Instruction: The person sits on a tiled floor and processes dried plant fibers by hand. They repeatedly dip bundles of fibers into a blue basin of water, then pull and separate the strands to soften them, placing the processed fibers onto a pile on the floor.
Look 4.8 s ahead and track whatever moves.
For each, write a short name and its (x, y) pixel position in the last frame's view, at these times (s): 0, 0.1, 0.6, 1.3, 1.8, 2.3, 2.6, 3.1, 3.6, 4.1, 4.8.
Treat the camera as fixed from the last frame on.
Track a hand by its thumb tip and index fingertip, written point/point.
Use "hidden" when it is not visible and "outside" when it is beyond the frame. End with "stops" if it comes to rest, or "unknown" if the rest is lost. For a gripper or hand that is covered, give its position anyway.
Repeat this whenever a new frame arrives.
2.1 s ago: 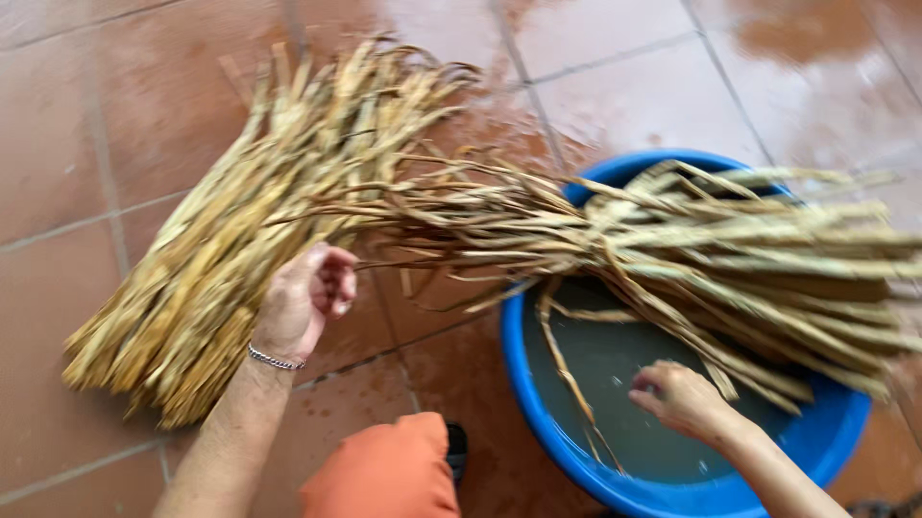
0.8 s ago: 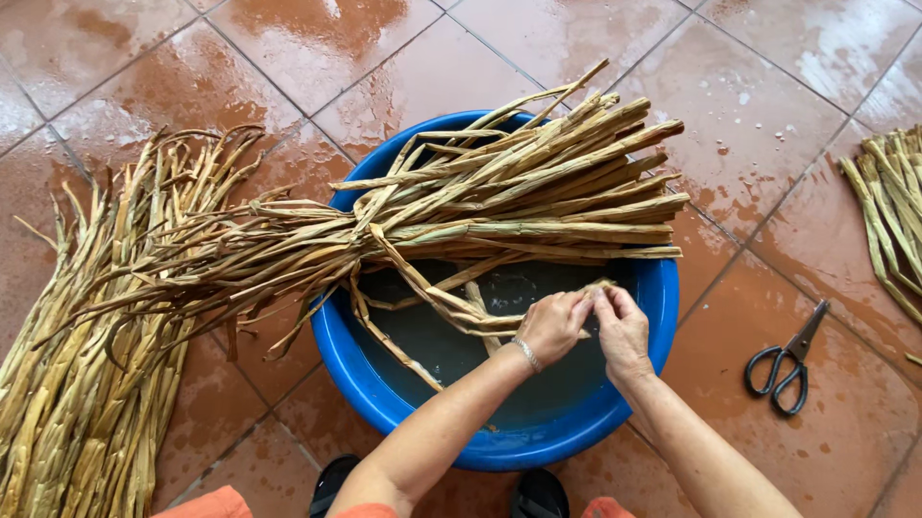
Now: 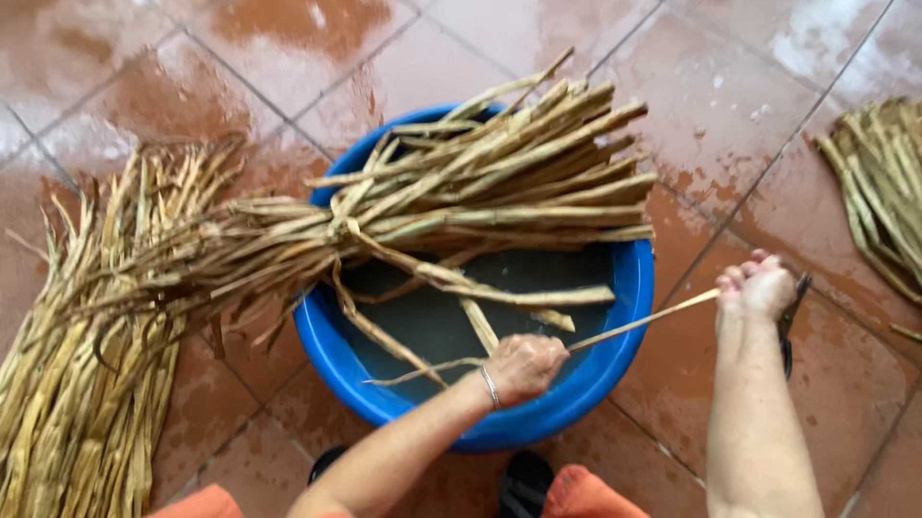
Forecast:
small bunch of tan plant fiber strands: (576, 347) (580, 340) (526, 401) (515, 395) (530, 377) (529, 379) (530, 376) (517, 383) (521, 370) (526, 351) (521, 366)
left hand: (564, 350)/(549, 356) (544, 356)/(529, 360) (456, 334)/(456, 327) (545, 301)/(543, 293) (512, 305)/(515, 289) (500, 277)/(501, 267) (523, 324)/(522, 333) (489, 283)/(495, 268) (521, 326)/(525, 323) (535, 326)/(538, 295) (526, 294)/(530, 268)
right hand: (774, 257)/(763, 254) (775, 257)/(764, 255) (624, 279)/(622, 281) (576, 278)/(565, 274) (582, 296)/(580, 262) (554, 315)/(554, 314) (567, 301)/(565, 301) (543, 317)/(536, 313) (553, 309)/(552, 308) (546, 307)/(547, 309) (565, 267)/(553, 261)

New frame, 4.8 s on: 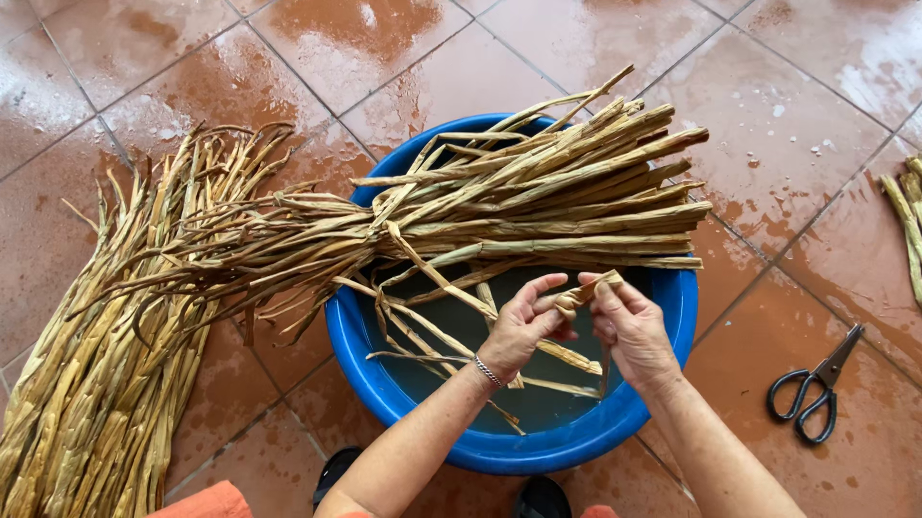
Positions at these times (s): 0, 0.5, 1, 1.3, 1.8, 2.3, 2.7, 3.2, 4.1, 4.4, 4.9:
small bunch of tan plant fiber strands: (547, 383) (571, 355) (540, 387) (537, 413) (536, 410) (583, 364) (604, 356) (582, 334) (556, 400) (556, 411) (558, 395)
left hand: (561, 311)/(567, 284) (568, 357)/(555, 361) (507, 391)/(485, 382) (561, 366)/(561, 343) (557, 308)/(560, 321) (635, 344)/(622, 343) (596, 367)/(587, 370) (438, 317)/(437, 317) (545, 311)/(547, 312) (532, 324)/(530, 339) (505, 302)/(524, 288)
right hand: (604, 288)/(591, 280) (690, 247)/(675, 260) (687, 269)/(671, 288) (630, 291)/(632, 295) (582, 300)/(572, 297) (719, 282)/(702, 282) (812, 293)/(797, 293) (793, 280)/(781, 280) (623, 299)/(622, 300) (614, 307)/(615, 308) (577, 339)/(561, 336)

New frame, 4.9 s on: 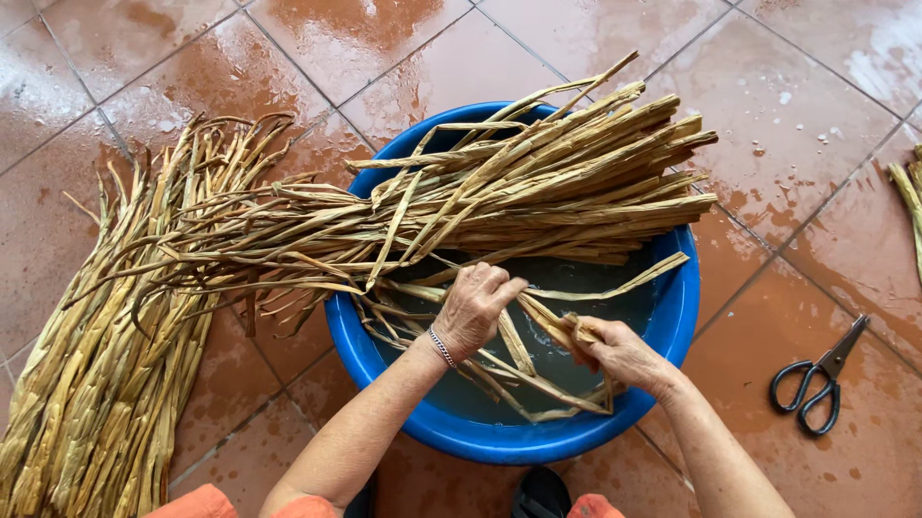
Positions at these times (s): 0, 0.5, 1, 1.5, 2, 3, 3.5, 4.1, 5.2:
small bunch of tan plant fiber strands: (555, 391) (548, 393) (546, 401) (550, 397) (543, 396) (537, 392) (547, 374) (547, 375) (545, 398)
left hand: (501, 298)/(519, 284) (495, 283)/(503, 277) (522, 309)/(514, 301) (502, 321)/(514, 314) (523, 325)/(523, 341) (538, 325)/(538, 318) (495, 318)/(495, 300) (499, 320)/(516, 289) (503, 312)/(506, 293)
right hand: (574, 335)/(559, 332) (565, 340)/(554, 325) (561, 337)/(552, 344) (577, 330)/(573, 348) (562, 333)/(560, 331) (550, 333)/(553, 337) (633, 278)/(635, 290) (569, 317)/(557, 296) (566, 334)/(555, 336)

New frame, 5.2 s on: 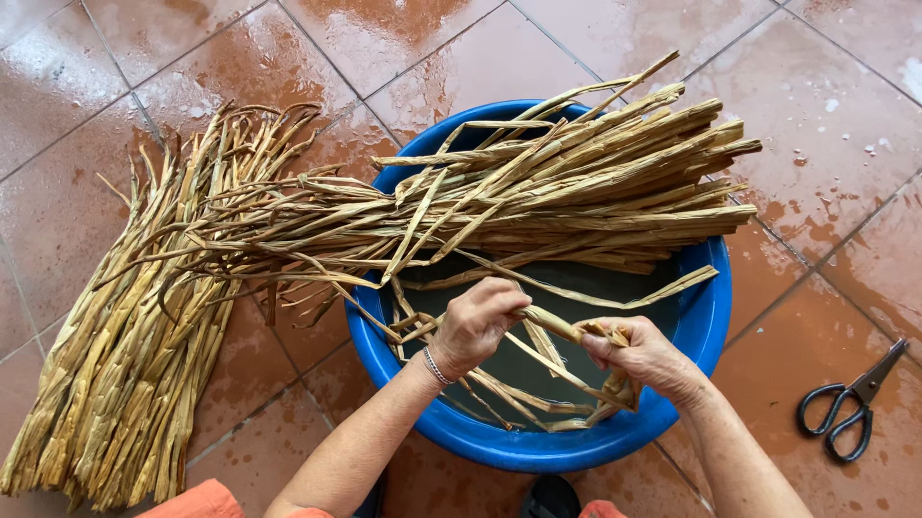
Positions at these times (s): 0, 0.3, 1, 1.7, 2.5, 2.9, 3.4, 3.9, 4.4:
small bunch of tan plant fiber strands: (562, 403) (563, 400) (564, 396) (549, 390) (554, 387) (556, 389) (548, 382) stops
left hand: (522, 314)/(526, 294) (529, 346)/(538, 335) (525, 320)/(532, 301) (559, 350)/(564, 323) (518, 306)/(530, 286) (522, 335)/(533, 319) (479, 373)/(483, 360) (597, 312)/(599, 290) (549, 330)/(553, 330)
right hand: (585, 338)/(574, 339) (587, 330)/(585, 326) (581, 334)/(577, 333) (574, 334)/(577, 327) (653, 283)/(636, 284) (623, 309)/(596, 318) (623, 312)/(617, 308) (631, 306)/(620, 312) (612, 290)/(610, 297)

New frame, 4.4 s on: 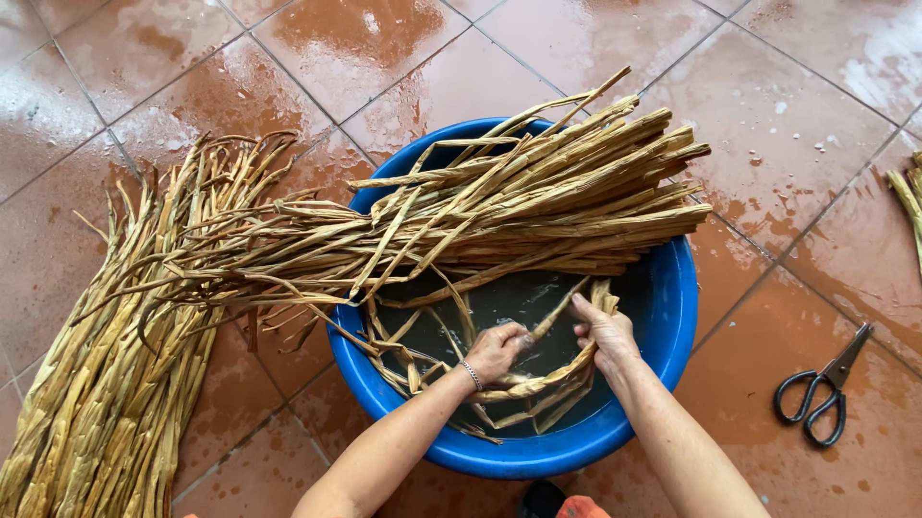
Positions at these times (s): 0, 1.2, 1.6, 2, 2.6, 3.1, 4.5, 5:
small bunch of tan plant fiber strands: (526, 391) (527, 405) (524, 412) (522, 415) (568, 361) (604, 329) (617, 328) (489, 324)
left hand: (523, 337)/(528, 337) (518, 303)/(519, 301) (531, 328)/(530, 345) (557, 317)/(562, 327) (577, 332)/(565, 340) (475, 347)/(473, 344) (467, 351)/(470, 347) (442, 343)/(440, 338)
right hand: (580, 294)/(579, 301) (595, 302)/(593, 305) (577, 298)/(587, 310) (565, 304)/(565, 303) (661, 266)/(650, 272) (869, 273)/(843, 275) (859, 278)/(833, 278) (543, 350)/(538, 343)

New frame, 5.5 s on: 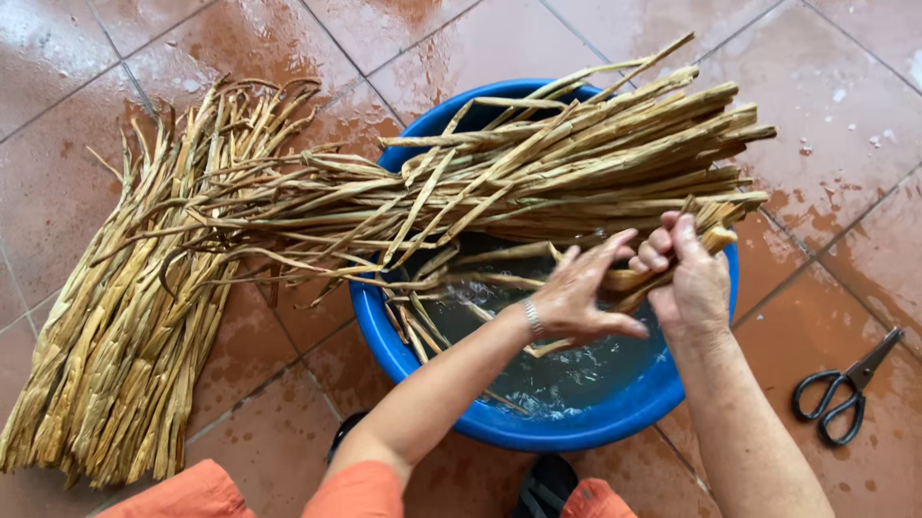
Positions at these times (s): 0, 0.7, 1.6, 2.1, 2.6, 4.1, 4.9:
small bunch of tan plant fiber strands: (540, 281) (640, 292) (605, 282) (603, 285) (610, 308) (532, 305) (520, 290)
left hand: (625, 330)/(620, 248) (532, 311)/(525, 304) (510, 320)/(506, 319) (465, 297)/(460, 298) (514, 313)/(527, 280) (526, 316)/(519, 309) (467, 310)/(464, 306)
right hand: (692, 212)/(672, 217) (868, 244)/(889, 246) (639, 283)/(638, 282) (630, 294)/(626, 289) (587, 312)/(587, 309) (590, 305)/(583, 293) (626, 296)/(630, 278)

